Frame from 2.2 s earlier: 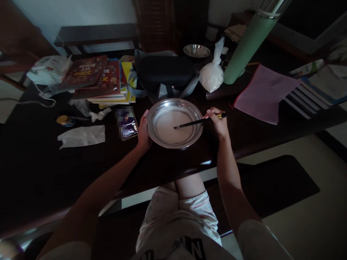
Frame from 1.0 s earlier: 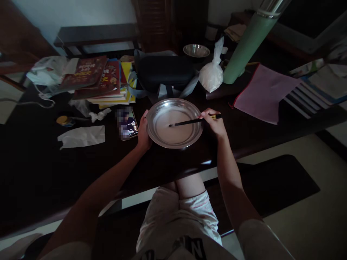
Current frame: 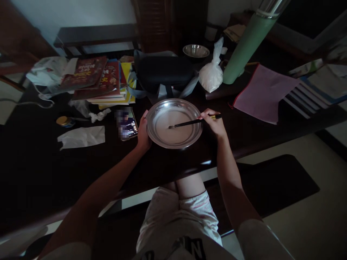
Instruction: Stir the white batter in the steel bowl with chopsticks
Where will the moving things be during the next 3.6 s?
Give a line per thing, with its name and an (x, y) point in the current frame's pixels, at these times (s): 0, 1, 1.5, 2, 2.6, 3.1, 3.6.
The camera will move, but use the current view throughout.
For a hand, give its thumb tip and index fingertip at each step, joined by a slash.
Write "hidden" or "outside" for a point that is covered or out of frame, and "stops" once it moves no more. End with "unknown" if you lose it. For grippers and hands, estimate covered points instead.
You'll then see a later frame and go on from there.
left hand: (147, 114)/(148, 110) (147, 114)/(148, 110) (145, 114)/(148, 110) (145, 113)/(148, 108) (143, 113)/(145, 107) (144, 115)/(144, 108) (143, 116)/(140, 108)

